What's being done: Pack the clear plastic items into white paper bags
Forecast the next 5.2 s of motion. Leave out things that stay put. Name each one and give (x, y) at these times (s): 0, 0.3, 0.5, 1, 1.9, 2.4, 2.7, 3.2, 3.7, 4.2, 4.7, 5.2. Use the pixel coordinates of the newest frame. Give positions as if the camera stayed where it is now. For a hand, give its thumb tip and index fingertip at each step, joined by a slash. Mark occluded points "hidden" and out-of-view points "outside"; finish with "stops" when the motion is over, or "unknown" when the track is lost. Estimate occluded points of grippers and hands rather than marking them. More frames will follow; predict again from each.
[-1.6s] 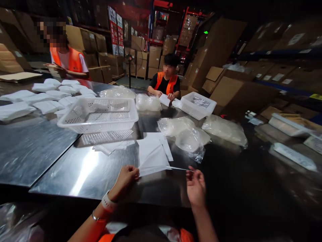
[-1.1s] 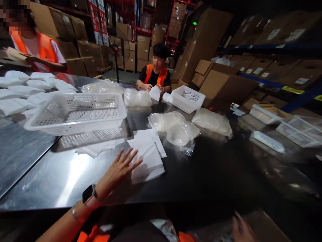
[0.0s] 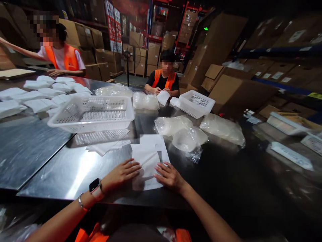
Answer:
white paper bag: (147, 165) (148, 152) (148, 154) (147, 177) (153, 182) (150, 184) (151, 185) (149, 175) (150, 175) (150, 175) (153, 174) (146, 173)
left hand: (134, 175)/(142, 174) (136, 150)/(137, 155) (134, 139)/(134, 147) (132, 185)/(136, 186) (135, 193)/(140, 195) (134, 200)/(142, 195) (135, 200)/(143, 200) (134, 180)/(135, 188) (134, 173)/(134, 182) (133, 173)/(134, 181) (138, 169)/(138, 160) (139, 164)/(145, 165)
right hand: (159, 178)/(155, 176) (162, 155)/(156, 153) (161, 138)/(158, 141) (164, 183)/(157, 182) (165, 172)/(160, 172) (169, 195)/(162, 194) (166, 201)/(161, 201) (165, 182)/(162, 186) (163, 177)/(164, 184) (162, 174)/(166, 179) (164, 171)/(167, 183) (161, 167)/(154, 168)

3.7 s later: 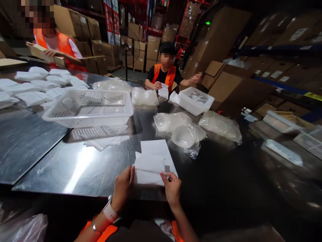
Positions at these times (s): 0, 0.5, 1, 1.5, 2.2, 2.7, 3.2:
white paper bag: (149, 169) (149, 170) (153, 169) (145, 168) (120, 169) (24, 96) hidden
white paper bag: (158, 150) (158, 150) (158, 150) (158, 150) (158, 150) (159, 163) (151, 161)
left hand: (133, 167)/(133, 177) (132, 167)/(133, 175) (137, 164)/(137, 155) (138, 159)/(144, 160) (108, 153)/(125, 156) (114, 131)/(119, 128) (144, 176)/(149, 174)
right hand: (162, 171)/(162, 178) (161, 169)/(164, 174) (162, 166)/(165, 177) (160, 162)/(152, 163) (148, 175)/(144, 161) (153, 178)/(153, 167) (181, 142)/(177, 137)

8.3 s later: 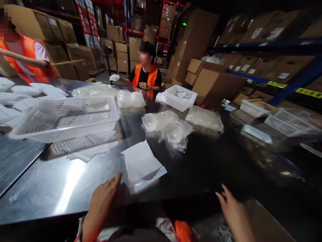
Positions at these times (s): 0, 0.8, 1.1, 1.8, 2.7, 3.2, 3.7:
white paper bag: (142, 165) (144, 166) (142, 167) (141, 173) (143, 184) (143, 180) (94, 153)
left hand: (119, 184)/(124, 176) (135, 185)/(147, 178) (128, 187)/(139, 181) (123, 174)/(122, 184) (125, 182)/(128, 185) (136, 178)/(140, 173) (73, 147)/(90, 145)
right hand: (204, 178)/(205, 171) (158, 171)/(153, 173) (156, 177)/(152, 179) (157, 167)/(155, 173) unknown

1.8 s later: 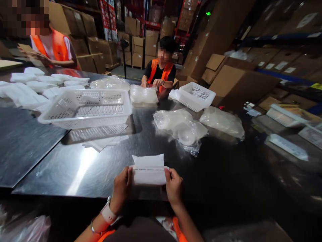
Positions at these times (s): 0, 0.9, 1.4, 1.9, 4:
white paper bag: (149, 171) (150, 181) (150, 178) (107, 145) hidden
left hand: (131, 168)/(130, 179) (133, 176)/(135, 179) (144, 176)/(148, 170) (88, 137)/(104, 136) (129, 175)/(135, 173)

